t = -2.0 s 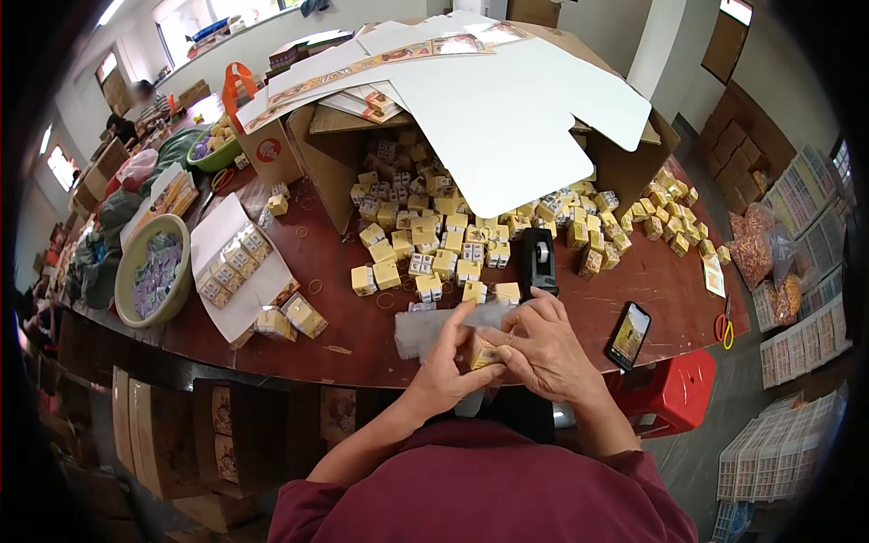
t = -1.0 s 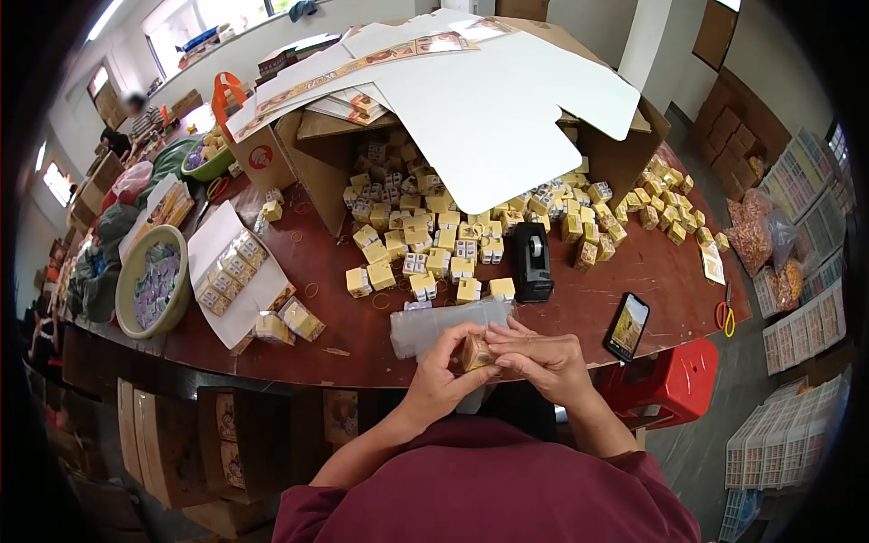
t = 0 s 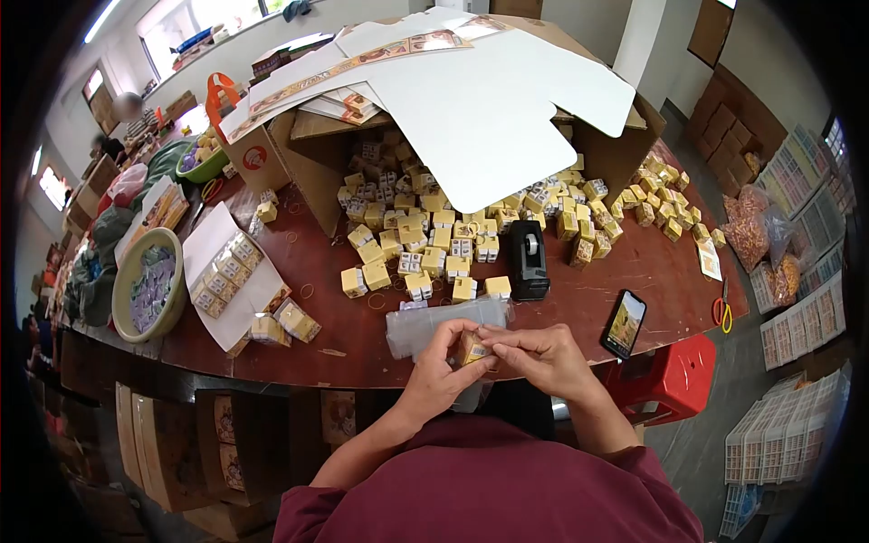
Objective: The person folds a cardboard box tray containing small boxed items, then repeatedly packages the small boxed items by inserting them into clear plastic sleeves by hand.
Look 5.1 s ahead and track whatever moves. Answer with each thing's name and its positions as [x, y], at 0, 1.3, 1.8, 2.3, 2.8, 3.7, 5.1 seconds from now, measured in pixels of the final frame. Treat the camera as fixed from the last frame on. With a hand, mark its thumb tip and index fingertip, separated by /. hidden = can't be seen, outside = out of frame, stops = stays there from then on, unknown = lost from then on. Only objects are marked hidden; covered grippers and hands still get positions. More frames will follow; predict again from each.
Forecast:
clear plastic sleeve with yellow box inside: [472, 350] [460, 351] [469, 350] [466, 358] [454, 343] [420, 377] [455, 370]
small yellow and white box bundle: [497, 288] [497, 288] [497, 288] [497, 288] [497, 288] [493, 280] [502, 321]
left hand: [487, 362]/[473, 328] [463, 358]/[461, 343] [479, 360]/[472, 337] [480, 365]/[474, 341] [469, 357]/[450, 309] [413, 391]/[402, 343] [439, 383]/[446, 328]
right hand: [496, 350]/[486, 336] [535, 289]/[535, 296] [512, 343]/[509, 341] [476, 348]/[485, 334] [474, 383]/[489, 316] [507, 290]/[494, 266] [515, 330]/[507, 295]

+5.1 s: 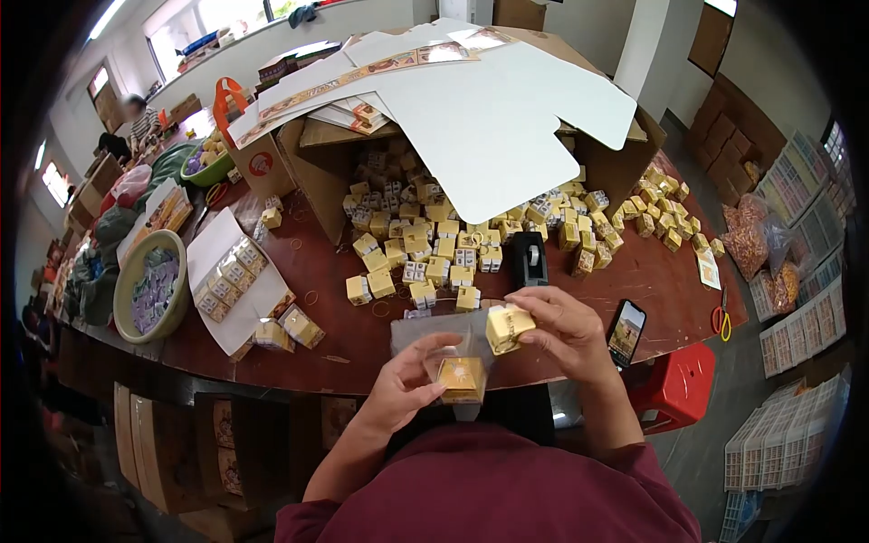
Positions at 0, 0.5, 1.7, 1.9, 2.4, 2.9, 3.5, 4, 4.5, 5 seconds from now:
clear plastic sleeve with yellow box inside: [460, 376] [469, 372] [474, 383] [472, 383] [468, 373] [470, 362] [477, 363] [470, 359] stops
small yellow and white box bundle: [508, 329] [479, 331] [479, 361] [473, 363] [470, 358] [471, 351] [486, 361] [477, 357] [478, 350] [471, 349]
left hand: [445, 389]/[451, 336] [463, 385]/[452, 337] [469, 386]/[462, 333] [467, 387]/[464, 335] [462, 383]/[456, 332] [460, 382]/[443, 334] [465, 389]/[470, 369] [460, 382]/[475, 364] [459, 380]/[472, 350] [457, 379]/[451, 329]
right hand: [520, 338]/[512, 304] [491, 345]/[485, 311] [485, 363]/[482, 341] [492, 356]/[490, 346] [498, 350]/[497, 345] [518, 344]/[516, 329] [524, 388]/[525, 367] [502, 368]/[502, 357] [513, 363]/[514, 361] [520, 342]/[520, 331]

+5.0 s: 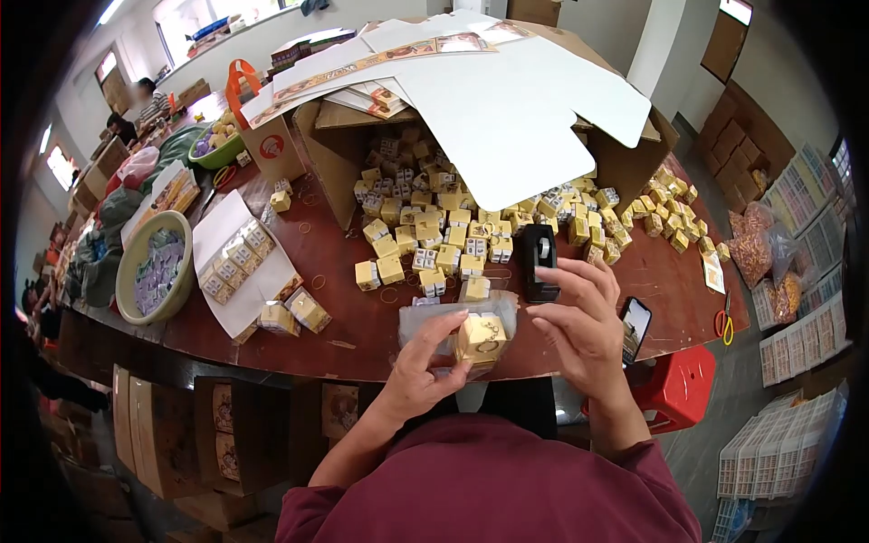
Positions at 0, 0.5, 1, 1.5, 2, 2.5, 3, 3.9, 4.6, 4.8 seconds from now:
clear plastic sleeve with yellow box inside: [479, 345] [486, 362] [489, 371] [488, 361] [478, 362] [482, 370] [478, 362] [470, 353] stops
small yellow and white box bundle: [482, 337] [486, 350] [489, 361] [490, 353] [481, 357] [486, 358] [480, 352] [470, 343] stops
left hand: [467, 367]/[464, 316] [473, 381]/[467, 328] [477, 386]/[477, 343] [476, 378]/[478, 333] [482, 376]/[483, 341] [485, 375]/[484, 332] [480, 368]/[479, 327] [465, 366]/[465, 347] [459, 358]/[459, 337] [461, 355]/[461, 334]
right hand: [534, 330]/[534, 320] [506, 368]/[510, 325] [502, 371]/[501, 354] [507, 370]/[509, 347] [504, 375]/[498, 353] [502, 347]/[496, 331] [500, 344]/[491, 333] [551, 275]/[556, 284] [544, 293]/[544, 298] [543, 293]/[544, 297]

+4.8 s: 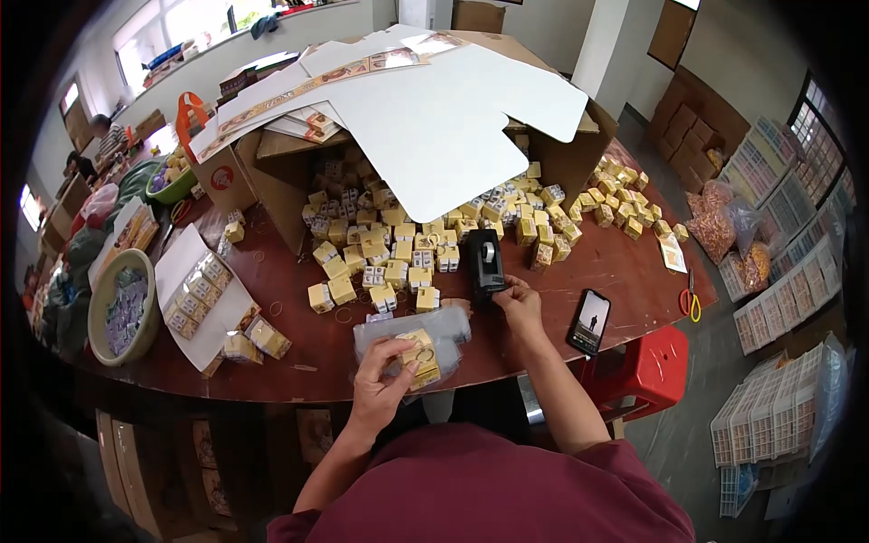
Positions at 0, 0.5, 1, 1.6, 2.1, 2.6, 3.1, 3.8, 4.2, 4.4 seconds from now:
clear plastic sleeve with yellow box inside: [418, 360] [441, 369] [445, 381] [429, 353] [292, 320] [291, 335] stops
small yellow and white box bundle: [415, 349] [440, 360] [440, 367] [431, 353] [294, 317] [284, 329] stops
clear plastic sleeve: hidden hidden hidden hidden hidden hidden [408, 345] [419, 336] [378, 355] [440, 400]
left hand: [415, 365]/[411, 345] [437, 367]/[434, 345] [442, 373]/[439, 348] [423, 381]/[407, 334] [309, 327]/[280, 299] [388, 362]/[359, 326] [435, 375]/[413, 323] [431, 362]/[416, 312] [357, 339]/[369, 339] [425, 378]/[436, 377]
right hand: [495, 297]/[497, 300] [461, 353]/[455, 347] [442, 350]/[452, 318] [440, 370]/[449, 308] [459, 331]/[473, 285] [478, 310]/[473, 305] [429, 338]/[440, 324] [431, 331]/[439, 333] [553, 261]/[552, 264] [543, 249]/[553, 263]

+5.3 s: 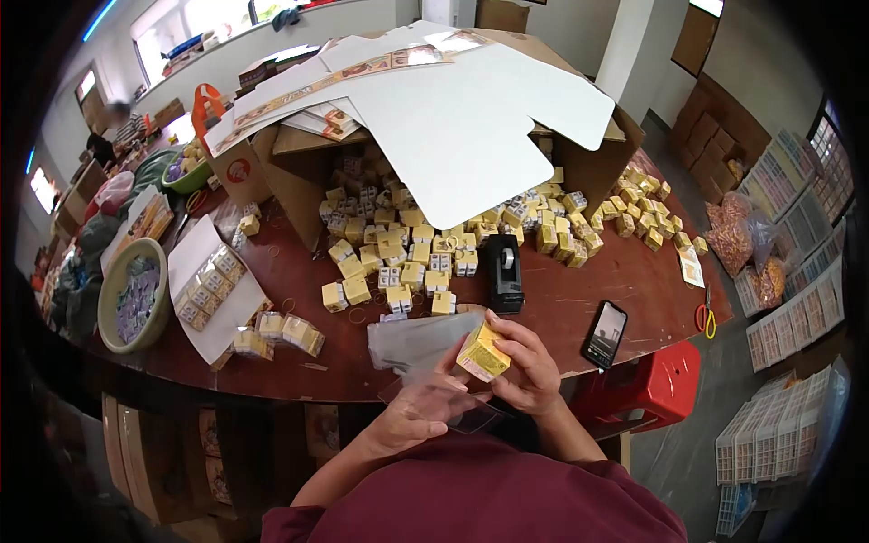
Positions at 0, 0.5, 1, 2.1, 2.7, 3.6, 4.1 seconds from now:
clear plastic sleeve: [448, 405] [456, 426] [445, 421] [435, 398] [432, 368] [433, 350] [441, 366]
small yellow printed box: [483, 353] [461, 373] [483, 337] [469, 335] [438, 332] [433, 353] [440, 366]
left hand: [448, 425]/[468, 380] [445, 432]/[468, 411] [429, 420]/[449, 401] [445, 412]/[453, 382] [451, 378]/[433, 339] [462, 377]/[410, 318] [463, 388]/[438, 352]
right hand: [489, 374]/[494, 342] [503, 367]/[494, 343] [480, 365]/[477, 302] [466, 352]/[466, 314] [458, 357]/[453, 309] [470, 348]/[474, 323] [457, 371]/[457, 359]

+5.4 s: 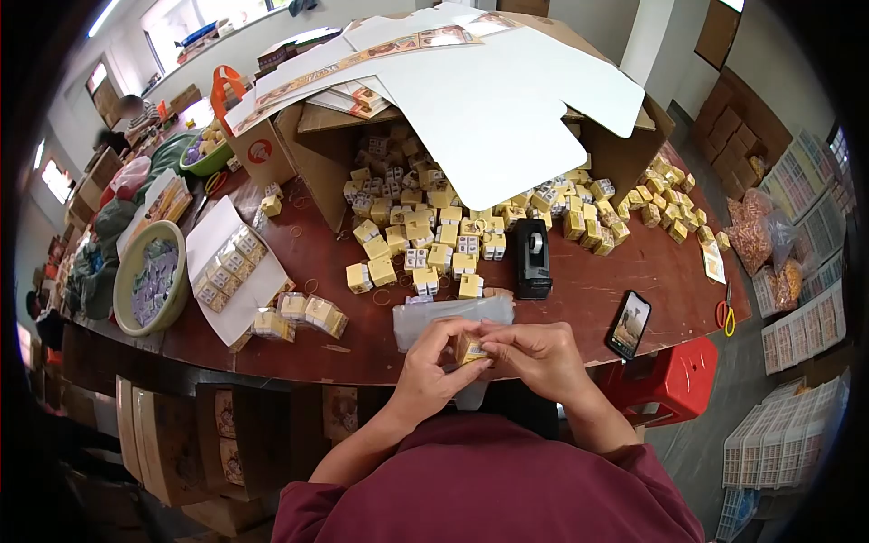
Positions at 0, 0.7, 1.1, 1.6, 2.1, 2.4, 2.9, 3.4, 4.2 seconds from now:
clear plastic sleeve: [471, 350] [468, 350] [471, 354] [472, 351] [470, 342] [471, 348] [485, 365] [469, 382] [394, 352]
small yellow printed box: [471, 350] [468, 351] [471, 355] [472, 352] [470, 342] [471, 348] [485, 365] [469, 382] [394, 352]
small yellow and white box bundle: [471, 286] [471, 286] [471, 286] [471, 286] [471, 286] [471, 286] [471, 286] [471, 286] [485, 267]
left hand: [481, 364]/[475, 327] [470, 365]/[463, 349] [473, 368]/[468, 349] [476, 362]/[466, 341] [476, 358]/[471, 339] [479, 366]/[470, 342] [493, 384]/[490, 338] [474, 392]/[475, 332] [401, 366]/[384, 330]
right hand: [489, 344]/[484, 336] [541, 267]/[543, 275] [541, 287]/[542, 293] [537, 310]/[538, 310] [484, 352]/[483, 350] [481, 360]/[484, 365] [484, 376]/[491, 331] [485, 392]/[462, 357] [493, 284]/[495, 244]

